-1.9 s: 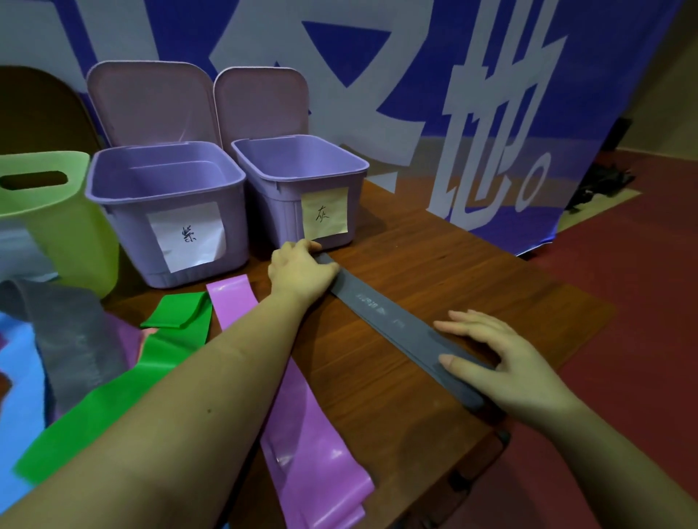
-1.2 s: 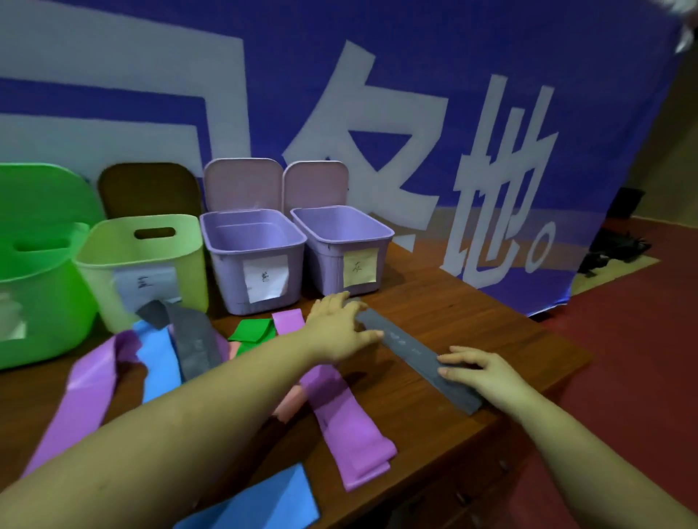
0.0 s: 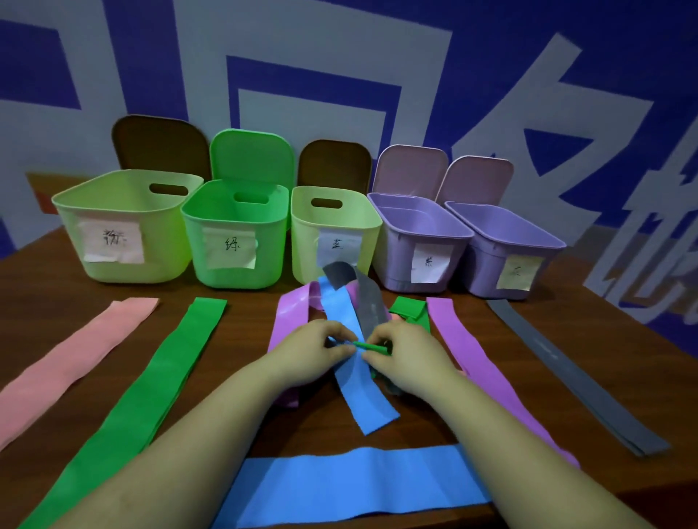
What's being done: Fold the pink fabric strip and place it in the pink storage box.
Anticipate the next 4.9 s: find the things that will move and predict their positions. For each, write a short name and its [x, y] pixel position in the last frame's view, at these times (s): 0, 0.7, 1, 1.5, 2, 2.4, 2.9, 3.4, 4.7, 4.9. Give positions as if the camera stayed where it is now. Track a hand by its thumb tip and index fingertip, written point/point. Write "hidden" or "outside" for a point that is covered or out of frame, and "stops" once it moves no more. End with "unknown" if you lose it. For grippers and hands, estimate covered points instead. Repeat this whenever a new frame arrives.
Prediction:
green fabric strip: [398, 327] [350, 287] [340, 278] [337, 289] [335, 283] [323, 293] [319, 290] [326, 292] [327, 301] [328, 301]
left hand: [354, 345]/[356, 339] [326, 288]/[333, 295] [274, 276]/[285, 273] [247, 273]/[257, 262] [320, 281]/[328, 288] [331, 294]/[336, 293] [322, 285]/[337, 287] [315, 280]/[306, 278] [336, 302]/[341, 303] [335, 306]/[342, 308]
right hand: [359, 347]/[366, 347] [350, 317]/[355, 307] [377, 311]/[386, 310] [381, 302]/[390, 307] [337, 300]/[342, 303] [332, 304]/[332, 307] [341, 300]/[337, 304] [347, 297]/[345, 300] [340, 302]/[338, 302] [341, 304]/[340, 303]

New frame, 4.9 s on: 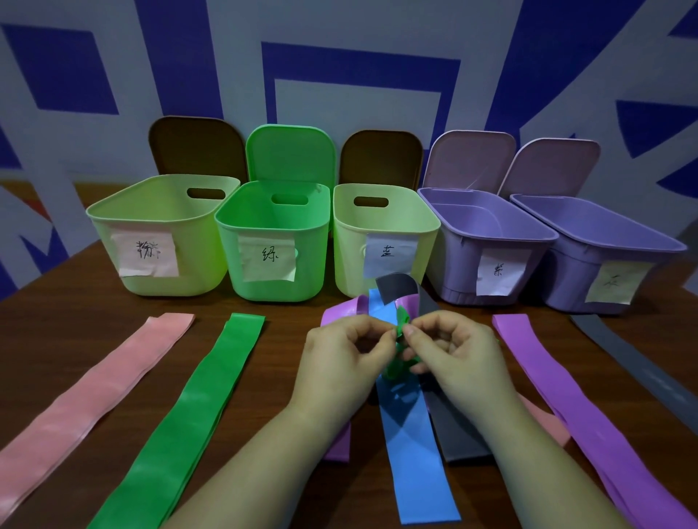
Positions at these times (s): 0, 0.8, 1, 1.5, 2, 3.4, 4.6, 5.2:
green fabric strip: [399, 351] [397, 357] [403, 353] [422, 350] [439, 355] [377, 414] [340, 392] [372, 377]
left hand: [393, 334]/[403, 337] [388, 329]/[395, 334] [392, 324]/[400, 329] [406, 304]/[409, 310] [394, 283]/[407, 290] [325, 323]/[341, 331] [320, 281]/[344, 283] [313, 252]/[320, 257]
right hand: [400, 331]/[400, 331] [409, 333]/[413, 343] [410, 323]/[412, 330] [412, 312]/[421, 324] [418, 289]/[418, 296] [308, 509]/[331, 486] [351, 361]/[378, 316] [345, 378]/[349, 386]

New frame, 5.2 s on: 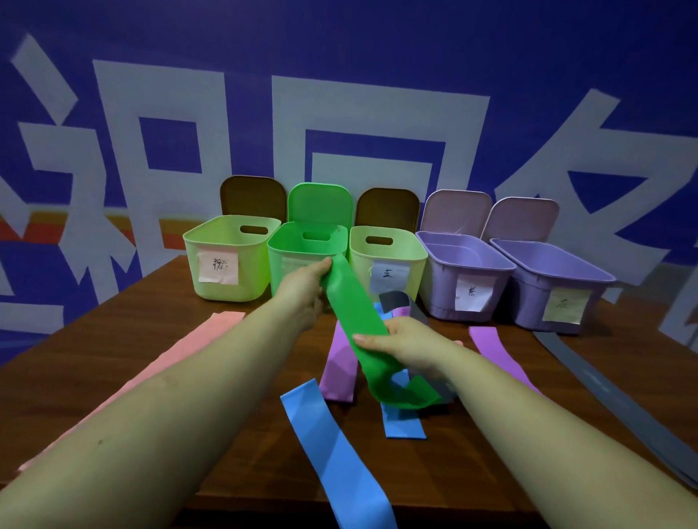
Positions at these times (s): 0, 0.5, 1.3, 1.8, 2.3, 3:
green fabric strip: [369, 338] [391, 322] [394, 352] stops
blue fabric strip: [344, 469] [344, 469] [352, 471] [350, 463] [383, 457] [403, 444]
left hand: [335, 263]/[340, 267] [313, 302]/[307, 299] [321, 392]/[316, 384] [321, 341]/[320, 345] [305, 368]/[309, 375] [291, 399]/[280, 401]
right hand: [352, 338]/[354, 345] [437, 329]/[447, 330] [338, 398]/[344, 386] [327, 415]/[356, 426] [403, 457]/[444, 473] [449, 442]/[491, 451]

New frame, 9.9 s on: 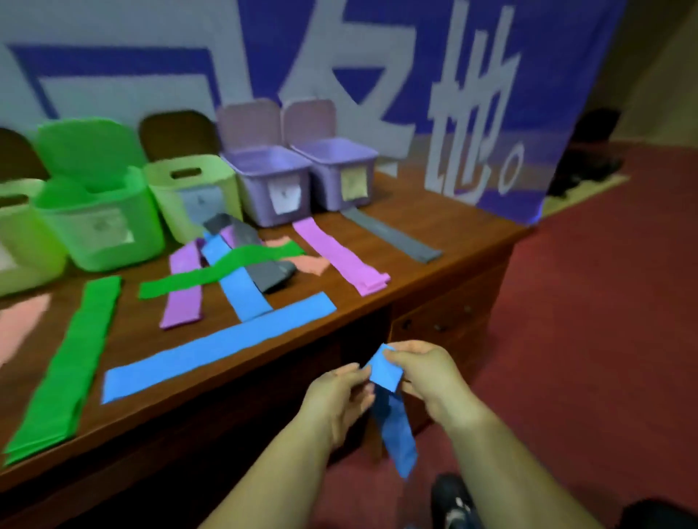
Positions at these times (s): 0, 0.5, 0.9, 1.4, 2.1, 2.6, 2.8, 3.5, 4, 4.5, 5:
green fabric strip: [224, 267] [224, 267] [224, 267] [224, 267] [224, 267] [221, 261] [218, 266] [197, 260] [142, 265] outside outside
blue fabric strip: [390, 404] [307, 294] [179, 275] [192, 306] [237, 337] [232, 339] stops
left hand: [371, 375]/[365, 367] [341, 265]/[326, 249] [208, 300]/[195, 305] [129, 330]/[103, 348] [176, 338]/[156, 327] [194, 265]/[191, 255] [192, 272]/[189, 261] [140, 286]/[134, 277] outside outside outside
right hand: [380, 359]/[380, 354] [315, 235]/[343, 233] [232, 132]/[228, 137] [283, 243]/[288, 245] [309, 296]/[315, 276] [244, 248]/[242, 236] [236, 252]/[234, 234] [256, 249]/[255, 242] [258, 234]/[259, 237] [144, 258]/[149, 255] [139, 220]/[133, 221]

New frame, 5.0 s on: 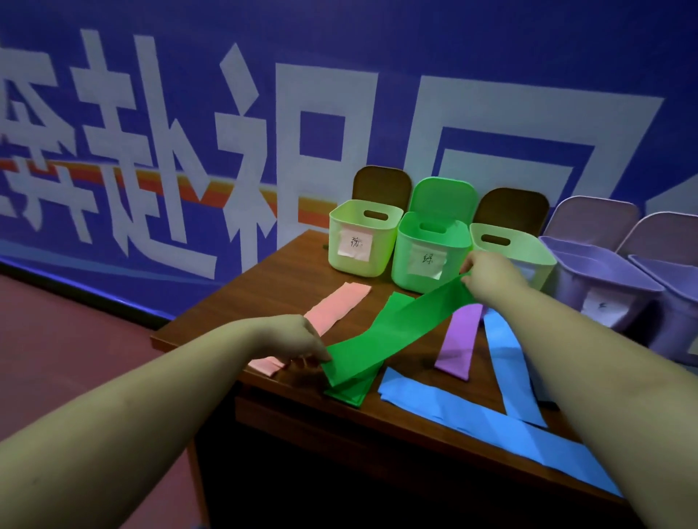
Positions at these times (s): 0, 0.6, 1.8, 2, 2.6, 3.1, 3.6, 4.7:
green fabric strip: [395, 330] [380, 332] [366, 346] [372, 348] [418, 315] stops
purple fabric strip: [461, 336] [461, 336] [461, 336] [461, 336] [462, 332] [480, 298] [499, 297] [577, 356]
left hand: [329, 355]/[322, 363] [335, 377]/[318, 360] [383, 331]/[387, 312] [384, 330]/[387, 315] [445, 370]/[446, 362] [485, 298]/[479, 293] [532, 245]/[528, 244] [486, 378]/[481, 376]
right hand: [470, 276]/[464, 274] [432, 265]/[421, 264] [397, 313]/[401, 298] [430, 323]/[435, 309] [452, 364]/[450, 364] [497, 282]/[495, 290] [541, 236]/[543, 234] outside

